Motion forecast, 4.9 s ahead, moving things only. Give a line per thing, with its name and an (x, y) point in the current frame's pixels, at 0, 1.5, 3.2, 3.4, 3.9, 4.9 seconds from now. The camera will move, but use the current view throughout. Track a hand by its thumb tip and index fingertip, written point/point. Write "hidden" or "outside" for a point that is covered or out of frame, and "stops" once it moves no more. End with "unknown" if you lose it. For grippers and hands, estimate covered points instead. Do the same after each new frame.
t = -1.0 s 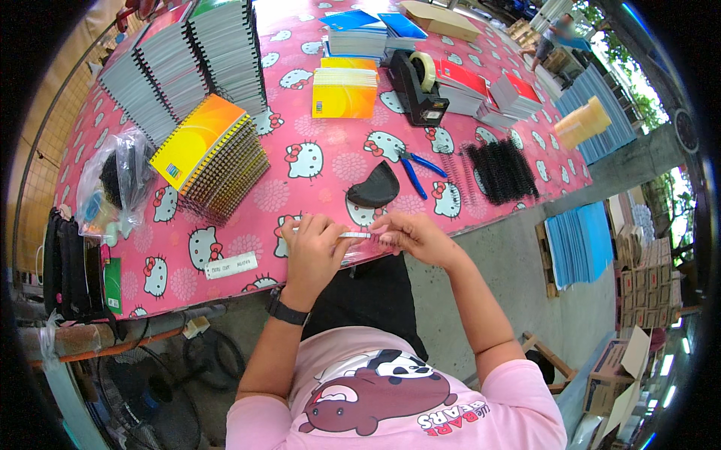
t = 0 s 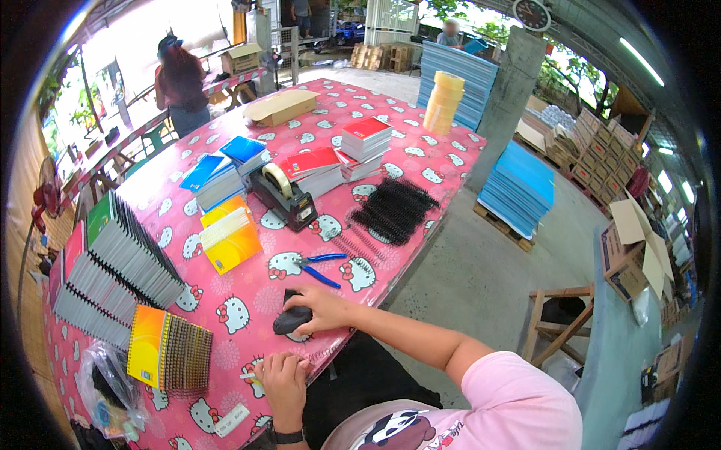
yellow notebook: (276, 370) (288, 359) (285, 374) (287, 376) (256, 378) (149, 333)
black rubber pad: (292, 316) (293, 350) (250, 351) (250, 351) (250, 351) (283, 298)
black spiral coil: hidden (289, 354) (281, 368) (280, 371) hidden hidden
left hand: (310, 366)/(298, 359) (286, 361)/(266, 356) (287, 369)/(277, 365) (287, 371)/(276, 367) (217, 382)/(217, 380) (183, 351)/(157, 306)
right hand: (299, 334)/(288, 308) (309, 343)/(296, 338) (287, 379)/(283, 357) (287, 376)/(284, 359) (286, 359)/(268, 325) (301, 316)/(293, 298)

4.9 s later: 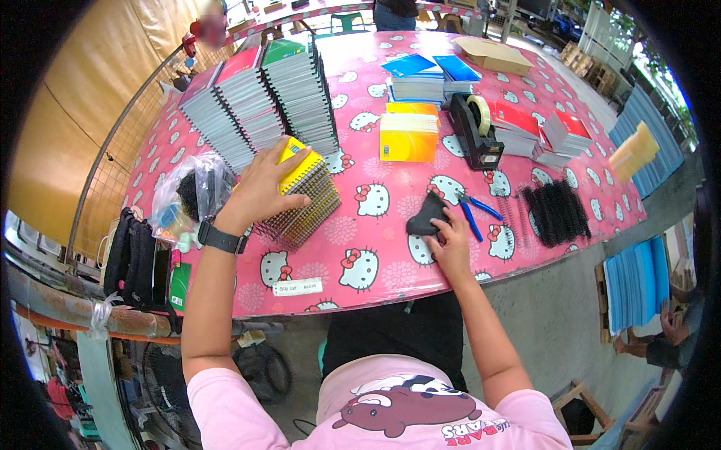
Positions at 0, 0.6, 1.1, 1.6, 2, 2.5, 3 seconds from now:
black rubber pad: (427, 216) (442, 215) stops
yellow notebook: hidden (404, 123) (392, 239) (401, 254) (391, 259) (394, 262) (386, 260)
black spiral coil: hidden hidden hidden (509, 211) (503, 208) (455, 262) (439, 265)
left hand: (306, 202)/(308, 149) (302, 206)/(309, 149) (339, 200)/(305, 138) (402, 258)/(408, 247) (403, 260)/(406, 250) (405, 266)/(406, 257) (425, 273)/(424, 260)
right hand: (427, 242)/(433, 222) (420, 134)/(419, 130) (414, 237)/(414, 229) (504, 203)/(506, 199) (496, 212)/(491, 196) (448, 269)/(442, 256) (443, 267)/(435, 253)

